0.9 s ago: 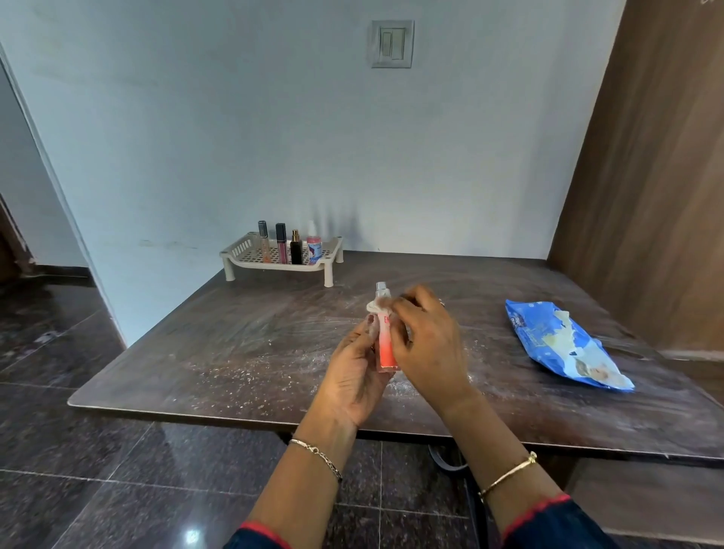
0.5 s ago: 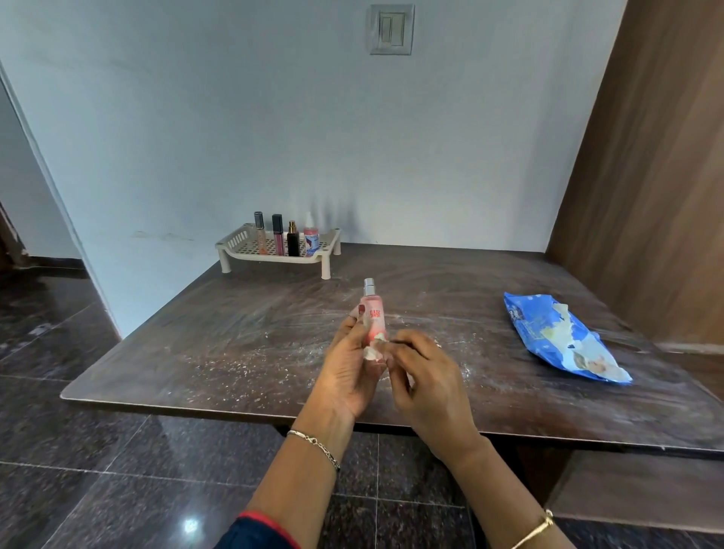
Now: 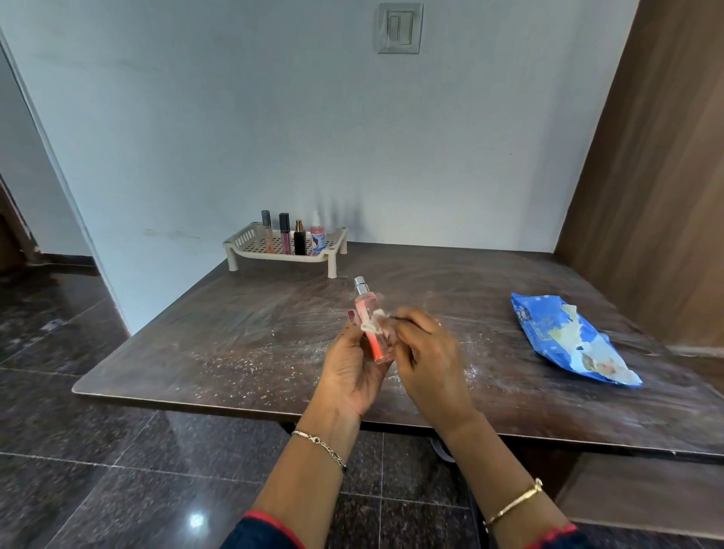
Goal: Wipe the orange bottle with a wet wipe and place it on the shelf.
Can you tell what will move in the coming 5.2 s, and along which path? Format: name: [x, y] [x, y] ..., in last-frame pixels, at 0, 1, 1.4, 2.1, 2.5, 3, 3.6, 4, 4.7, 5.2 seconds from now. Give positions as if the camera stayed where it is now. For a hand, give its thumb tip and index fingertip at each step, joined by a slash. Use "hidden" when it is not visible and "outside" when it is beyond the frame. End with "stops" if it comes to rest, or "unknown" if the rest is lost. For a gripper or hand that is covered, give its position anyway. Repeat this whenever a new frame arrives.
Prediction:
orange spray bottle: [372, 323] [383, 328] [385, 330] [387, 329] [383, 329] [385, 330] [382, 334] [368, 332] [410, 331] [437, 329]
crumpled white wet wipe: [373, 323] [381, 357] [389, 306] [386, 331] [380, 341] [392, 309] [383, 329] [383, 335] [485, 342] hidden
left hand: [369, 312]/[386, 304] [386, 326]/[391, 320] [379, 311]/[400, 310] [384, 311]/[402, 309] [381, 313]/[399, 311] [373, 312]/[403, 309] [377, 311]/[403, 319] [383, 308]/[394, 319] [405, 308]/[423, 318] [448, 324]/[456, 320]
right hand: [395, 336]/[381, 318] [398, 371]/[387, 350] [403, 311]/[396, 300] [398, 340]/[393, 333] [392, 354]/[386, 340] [400, 320]/[392, 314] [398, 339]/[386, 323] [394, 344]/[388, 336] [494, 348]/[499, 345] [495, 337]/[496, 335]

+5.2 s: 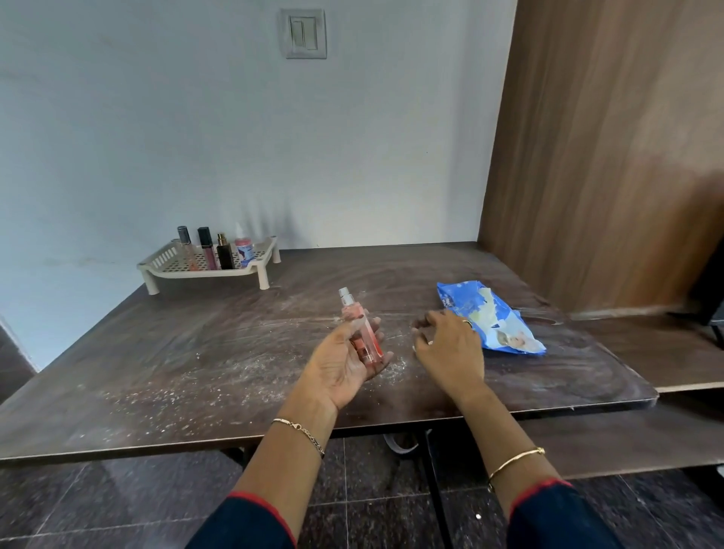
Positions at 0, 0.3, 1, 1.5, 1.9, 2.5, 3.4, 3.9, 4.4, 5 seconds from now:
orange spray bottle: [361, 328] [343, 322] [186, 259] [160, 235] [167, 249] [167, 248] [167, 248] [167, 248] hidden hidden
crumpled white wet wipe: hidden hidden hidden hidden hidden hidden [423, 351] [446, 330] [682, 458] outside
left hand: [369, 321]/[377, 316] [352, 316]/[356, 308] [191, 249]/[193, 252] [169, 235]/[157, 230] [175, 245]/[164, 243] [172, 246]/[134, 229] [381, 343]/[378, 334] [433, 336]/[434, 330] [655, 458]/[662, 440] [629, 517]/[630, 504]
right hand: [417, 328]/[418, 325] [346, 273]/[345, 264] [173, 225]/[165, 225] [151, 206]/[144, 206] [160, 222]/[153, 222] [173, 215]/[167, 203] [419, 343]/[434, 328] [454, 333]/[454, 329] [686, 465]/[691, 471] outside

